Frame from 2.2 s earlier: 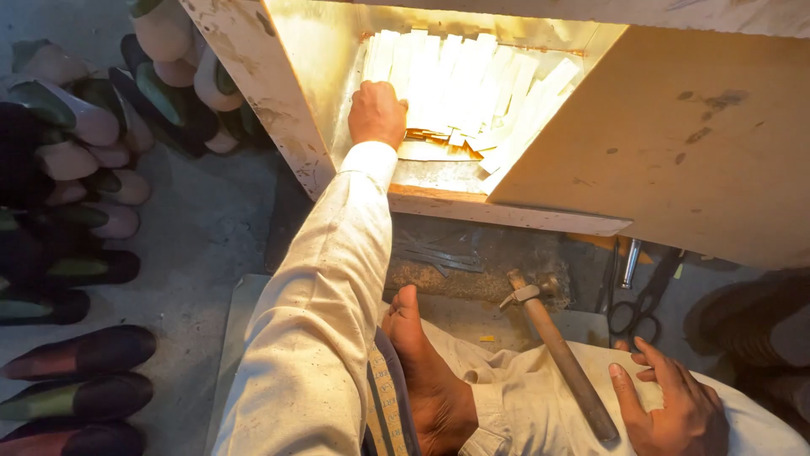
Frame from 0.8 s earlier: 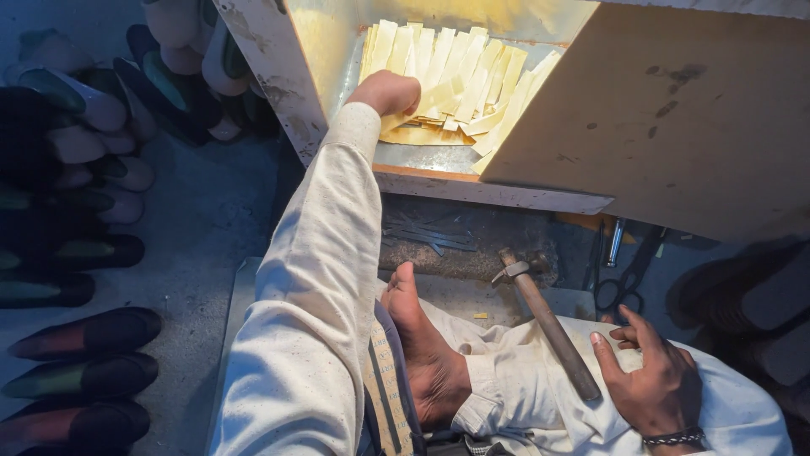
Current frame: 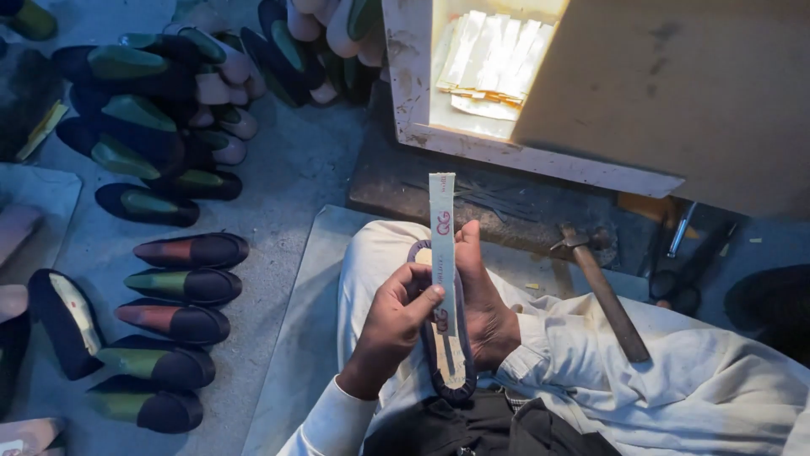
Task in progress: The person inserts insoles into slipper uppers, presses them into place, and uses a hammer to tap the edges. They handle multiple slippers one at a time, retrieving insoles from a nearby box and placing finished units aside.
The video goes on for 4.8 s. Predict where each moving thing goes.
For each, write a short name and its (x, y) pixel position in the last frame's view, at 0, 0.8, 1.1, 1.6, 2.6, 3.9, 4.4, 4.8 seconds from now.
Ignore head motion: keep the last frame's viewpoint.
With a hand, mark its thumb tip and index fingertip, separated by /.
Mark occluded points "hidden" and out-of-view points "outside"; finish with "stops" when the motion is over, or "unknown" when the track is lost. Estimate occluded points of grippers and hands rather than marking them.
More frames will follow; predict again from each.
cream insole strip printed QG: (443, 251) (470, 308) (461, 307) (461, 306) (460, 306) (452, 304) (457, 295) (454, 286)
navy slipper on green last: (444, 329) (444, 329) (460, 311) (461, 311) (461, 308) (455, 309) (458, 299) (452, 298)
wooden-handled hammer: (605, 294) (605, 294) (605, 294) (605, 294) (605, 294) (502, 241) (522, 284) (478, 305)
brown box door with wooden handle: (671, 99) (521, 141) stops
left hand: (440, 286)/(444, 275) (414, 287)/(414, 269) (429, 269)/(431, 245) (449, 270)/(447, 246) (451, 314)/(444, 250) (444, 306)/(432, 247) (455, 279)/(411, 233) (422, 268)/(418, 248)
right hand: (746, 154)/(770, 143) (477, 309)/(481, 282) (466, 310)/(471, 284) (468, 308)/(471, 284) (472, 308)/(483, 292) (456, 252)/(454, 237) (489, 297)/(499, 281) (439, 319)/(475, 303)

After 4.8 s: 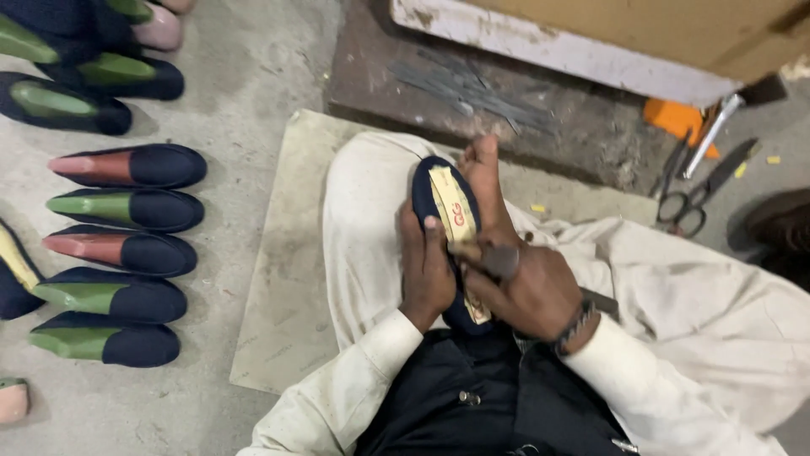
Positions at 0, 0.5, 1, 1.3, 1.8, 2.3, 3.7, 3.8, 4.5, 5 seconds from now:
cream insole strip printed QG: (459, 234) (466, 255) (456, 249) (448, 243) (446, 241) (453, 244) (450, 240) (462, 234) hidden hidden
navy slipper on green last: (453, 244) (460, 255) (449, 250) (441, 249) (439, 246) (445, 248) (446, 241) (457, 235) outside hidden
wooden-handled hammer: (491, 258) (439, 143) (521, 312) (494, 318) (498, 320) (508, 308) (667, 242) stops
left hand: (422, 215)/(414, 186) (424, 216)/(425, 191) (452, 222)/(417, 192) (442, 219)/(411, 187) (441, 217)/(408, 189) (445, 221)/(405, 192) (435, 202)/(414, 182) (442, 198)/(404, 175) outside outside
right hand: (444, 275)/(484, 253) (425, 165)/(467, 177) (495, 338)/(494, 331) (469, 330)/(472, 303) (460, 329)/(463, 296) (461, 314)/(497, 310) (570, 219)/(593, 172) (507, 312)/(502, 229) (511, 248)/(517, 214) (520, 245)/(525, 218)

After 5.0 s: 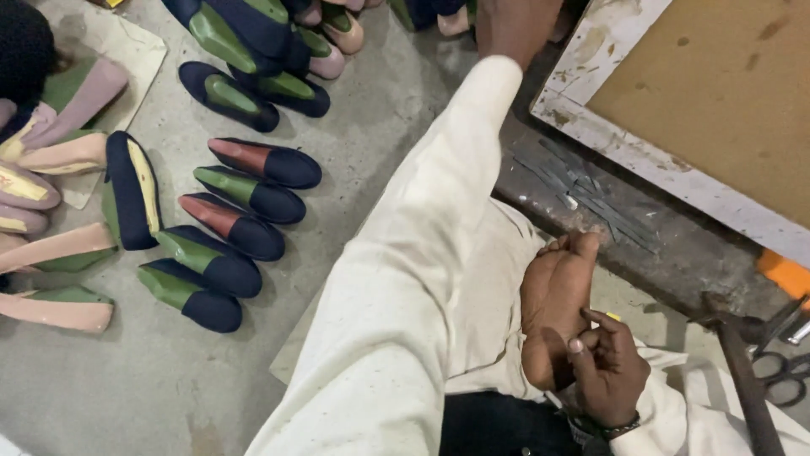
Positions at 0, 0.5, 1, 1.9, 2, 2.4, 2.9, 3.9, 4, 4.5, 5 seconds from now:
navy slipper on green last: (190, 295) (190, 295) (190, 295) (209, 308) (212, 305) (220, 321) (335, 379) stops
navy slipper on green last: (209, 261) (209, 261) (209, 261) (218, 261) (220, 261) (233, 284) (345, 421) stops
navy slipper on red last: (232, 227) (232, 227) (232, 227) (232, 227) (232, 227) (232, 227) (232, 227) (329, 309) stops
navy slipper on green last: (249, 195) (249, 195) (249, 195) (249, 195) (249, 195) (249, 195) (249, 195) (341, 352) stops
navy slipper on red last: (265, 162) (265, 162) (265, 162) (265, 162) (265, 162) (265, 162) (265, 162) (265, 162) (265, 162) (277, 163) (602, 376)
left hand: (529, 29)/outside (411, 318)/(408, 289) (427, 310)/(428, 292) (204, 241)/(190, 266) (202, 239)/(180, 268) (231, 283)/(208, 286) (294, 238)/(269, 234) (360, 351)/(342, 346) (343, 264)/(326, 276) (300, 184)/(307, 145) (498, 310)/(489, 224)
right hand: (577, 337)/(589, 313) (573, 334)/(578, 314) (578, 338)/(575, 321) (584, 328)/(579, 317) (585, 328)/(581, 318) (579, 329)/(577, 320) (581, 323)/(579, 314) (588, 330)/(586, 321) (587, 329)/(586, 321) (584, 334)/(581, 324) (510, 405)/(551, 300)

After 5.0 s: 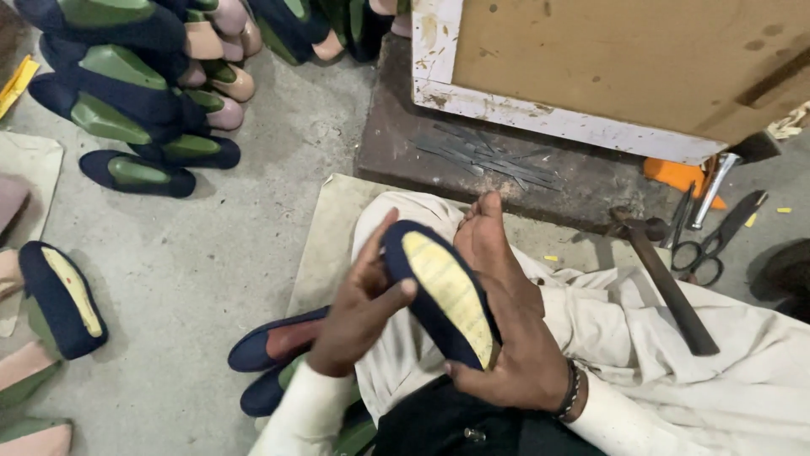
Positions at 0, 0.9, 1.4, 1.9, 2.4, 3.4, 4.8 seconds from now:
thin metal shank strip: hidden hidden (525, 169) (467, 290) (462, 295) (460, 291) (458, 301)
left hand: (417, 283)/(396, 211) (481, 303)/(414, 249) (429, 290)/(404, 260) (431, 319)/(419, 291) (467, 348)/(425, 291) (468, 344)/(424, 287) (391, 271)/(390, 255)
right hand: (440, 363)/(447, 256) (493, 162)/(485, 161) (528, 157)/(544, 133) (465, 272)/(459, 234) (463, 261)/(449, 242) (462, 251)/(448, 236) (519, 271)/(513, 269)

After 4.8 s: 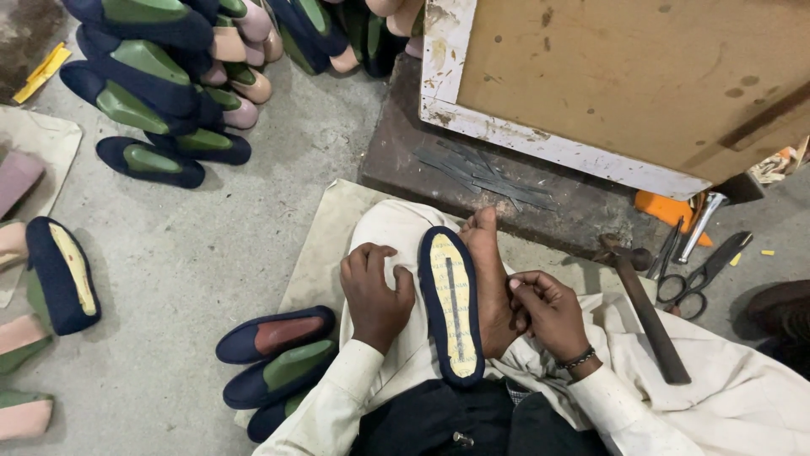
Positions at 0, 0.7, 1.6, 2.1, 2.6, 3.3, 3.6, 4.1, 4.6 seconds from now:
right hand: (516, 283)/(510, 281) (517, 287)/(510, 285) (525, 286)/(518, 283) (523, 286)/(517, 282) (485, 375)/(487, 308) (486, 373)/(483, 307) (500, 316)/(481, 312) (497, 321)/(481, 320) (497, 321)/(479, 319)

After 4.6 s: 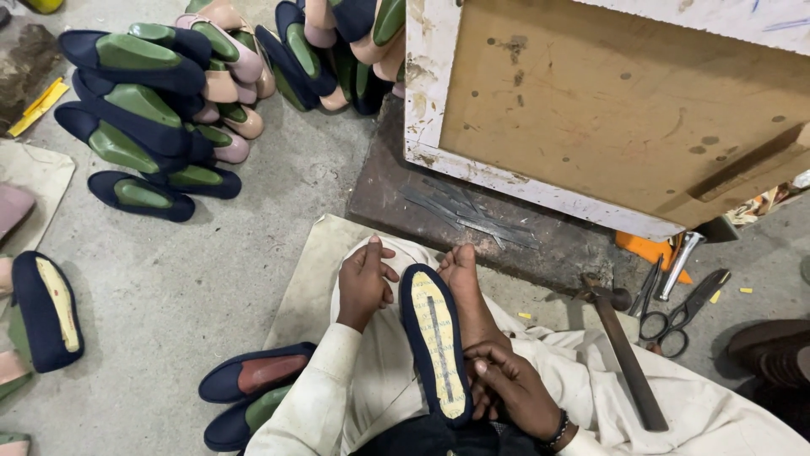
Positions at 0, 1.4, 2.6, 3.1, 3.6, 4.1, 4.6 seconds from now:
small yellow scrap: (524, 315) (524, 315) (548, 322) hidden hidden hidden hidden
left hand: (374, 235)/(394, 258) (389, 254)/(396, 266) (382, 247)/(390, 257) (380, 243)/(387, 254) (384, 238)/(386, 245) (381, 240)/(382, 247) (380, 244)/(379, 252)
right hand: (478, 360)/(462, 357) (477, 385)/(480, 367) (551, 329)/(546, 316) (733, 248)/(737, 231) (628, 303)/(628, 292) (606, 293)/(603, 281) (602, 295)/(595, 283)

